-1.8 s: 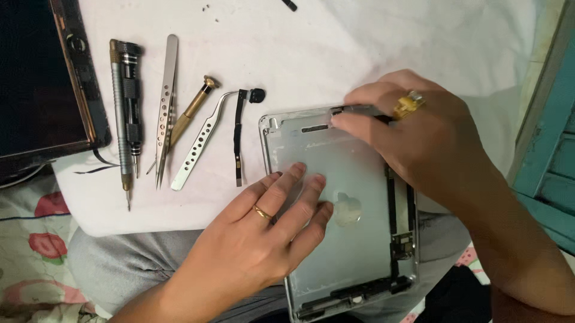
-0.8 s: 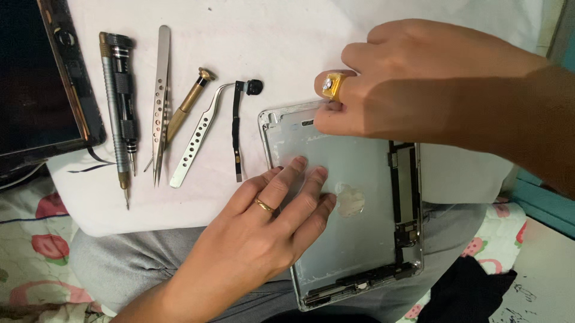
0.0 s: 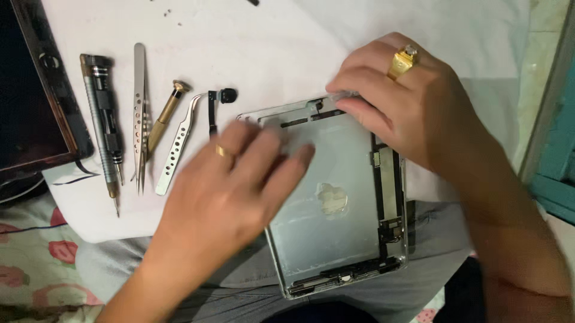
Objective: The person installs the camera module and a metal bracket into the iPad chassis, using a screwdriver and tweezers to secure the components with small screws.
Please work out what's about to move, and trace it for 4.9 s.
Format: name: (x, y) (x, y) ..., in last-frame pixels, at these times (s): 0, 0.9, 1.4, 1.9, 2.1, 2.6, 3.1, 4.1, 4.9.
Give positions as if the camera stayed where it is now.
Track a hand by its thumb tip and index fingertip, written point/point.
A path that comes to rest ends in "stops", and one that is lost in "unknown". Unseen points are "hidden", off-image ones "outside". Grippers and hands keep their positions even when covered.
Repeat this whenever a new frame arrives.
silver iPad chassis: (327, 197) (343, 192) (341, 187) (339, 182) (338, 182) (336, 181) stops
black flex cable with small gold module: (318, 113) (329, 107) (326, 105) (323, 104) (323, 104) (320, 104) (317, 107) (320, 106) (320, 103)
left hand: (280, 156)/(299, 144) (320, 95)/(316, 101) (301, 94)/(314, 99) (305, 85)/(310, 98) (308, 86)/(310, 98) (301, 86)/(309, 98) (297, 123)/(304, 110) (304, 121)/(307, 99) (305, 131)/(316, 102)
right hand: (332, 99)/(336, 89) (338, 83)/(353, 97) (340, 78)/(348, 93) (337, 83)/(351, 93) (333, 89)/(349, 90) (332, 100)/(346, 89) (334, 95)/(333, 99) (336, 118)/(335, 97) (347, 107)/(331, 96)

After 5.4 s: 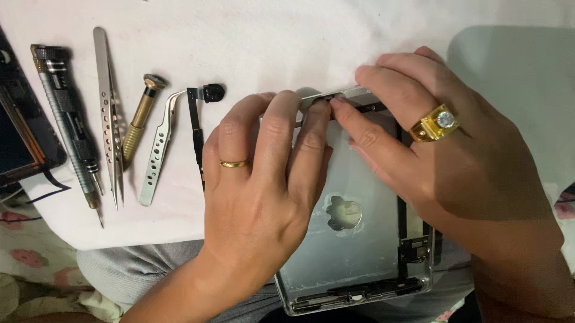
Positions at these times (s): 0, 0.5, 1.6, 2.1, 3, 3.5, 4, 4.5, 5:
left hand: (319, 136)/(318, 104) (320, 138)/(320, 106) (310, 146)/(318, 100) (321, 148)/(323, 104) (319, 146)/(323, 104) (325, 148)/(317, 105) (330, 155)/(320, 104) (331, 159)/(319, 107) (307, 165)/(322, 123)
right hand: (356, 111)/(350, 108) (366, 105)/(346, 103) (372, 103)/(348, 99) (371, 105)/(347, 100) (373, 104)/(347, 103) (376, 94)/(351, 105) (373, 101)/(350, 104) (368, 104)/(349, 104) (365, 104)/(347, 110)

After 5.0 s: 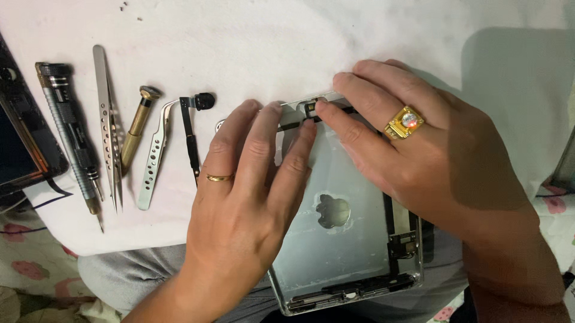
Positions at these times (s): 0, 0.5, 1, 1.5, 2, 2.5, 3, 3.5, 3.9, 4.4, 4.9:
left hand: (293, 164)/(306, 125) (288, 171)/(306, 122) (308, 164)/(300, 125) (306, 155)/(309, 124) (302, 155)/(309, 125) (297, 167)/(309, 128) (299, 115)/(315, 115) (307, 109)/(301, 121) (305, 108)/(298, 127) (295, 128)/(299, 123) (282, 131)/(280, 130)
right hand: (346, 106)/(329, 113) (355, 111)/(330, 110) (348, 107)/(327, 110) (352, 109)/(338, 111) (358, 112)/(337, 113) (346, 117)/(335, 109) (346, 119)/(343, 110) (351, 111)/(347, 116) (350, 112)/(345, 114) (349, 101)/(327, 116) (332, 119)/(321, 101)

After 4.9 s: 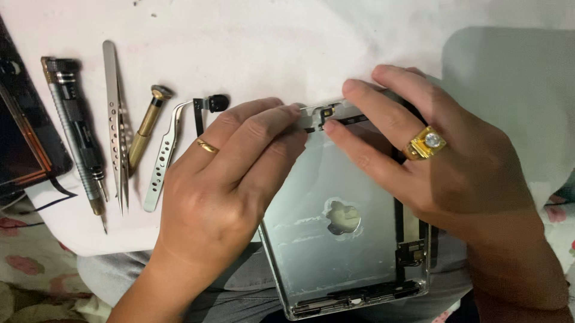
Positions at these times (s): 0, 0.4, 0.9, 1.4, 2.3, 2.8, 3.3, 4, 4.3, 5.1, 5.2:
silver iPad chassis: (339, 214) (333, 212) (331, 213) (328, 213) (320, 223) (317, 228) (313, 228) stops
black flex cable with small gold module: (325, 119) (326, 119) (323, 118) (324, 119) (314, 129) (309, 130) (306, 129) (310, 128) stops
left hand: (299, 135)/(297, 133) (292, 131)/(295, 131) (287, 133)/(295, 129) (287, 129)/(288, 141) (278, 136)/(285, 128) (258, 131)/(272, 151) (261, 132)/(264, 144) (257, 128)/(260, 157) (254, 128)/(260, 157) (247, 126)/(263, 153) (247, 126)/(262, 154)
right hand: (347, 123)/(339, 105) (376, 123)/(337, 129) (348, 108)/(333, 122) (346, 123)/(337, 124) (349, 137)/(330, 118) (315, 137)/(325, 128) (324, 116)/(329, 127) (328, 108)/(332, 118) (327, 106)/(333, 117) (327, 106)/(338, 109) (329, 105)/(339, 108)

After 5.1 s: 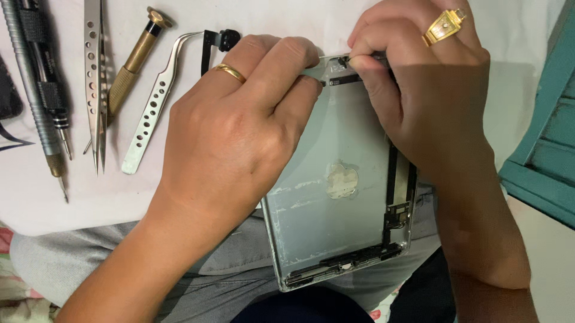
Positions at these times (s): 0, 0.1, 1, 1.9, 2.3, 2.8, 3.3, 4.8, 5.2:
silver iPad chassis: (337, 176) (338, 176) (339, 173) (366, 164) (369, 166) (370, 164) (369, 164) (360, 174) (351, 176)
black flex cable with small gold module: (343, 73) (344, 73) (338, 75) (359, 68) (360, 70) (354, 68) (354, 67) (349, 74) (338, 76)
left hand: (276, 69)/(290, 100) (277, 69)/(289, 102) (279, 66)/(298, 88) (338, 28)/(344, 65) (368, 46)/(341, 62) (329, 29)/(345, 65) (331, 42)/(346, 66) (327, 111)/(342, 93) (303, 103)/(323, 93)
right hand: (367, 49)/(364, 61) (369, 48)/(365, 60) (351, 60)/(349, 73) (345, 90)/(364, 62) (342, 92)/(368, 64) (350, 81)/(369, 71) (355, 70)/(372, 70) (349, 83)/(364, 75) (352, 80)/(345, 74)

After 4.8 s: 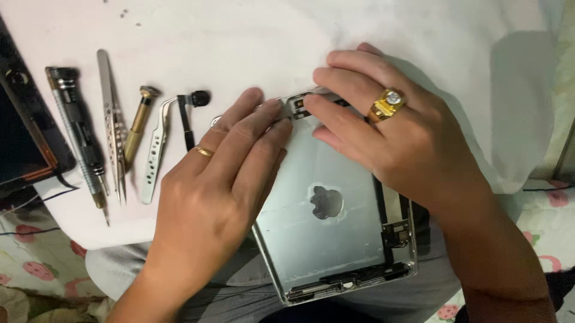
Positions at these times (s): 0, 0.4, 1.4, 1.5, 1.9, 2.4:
left hand: (277, 147)/(291, 129) (258, 142)/(275, 131) (271, 139)/(288, 114) (268, 138)/(287, 113) (265, 136)/(286, 109) (268, 138)/(281, 117)
right hand: (314, 113)/(318, 108) (321, 109)/(306, 107) (314, 121)/(311, 103) stops

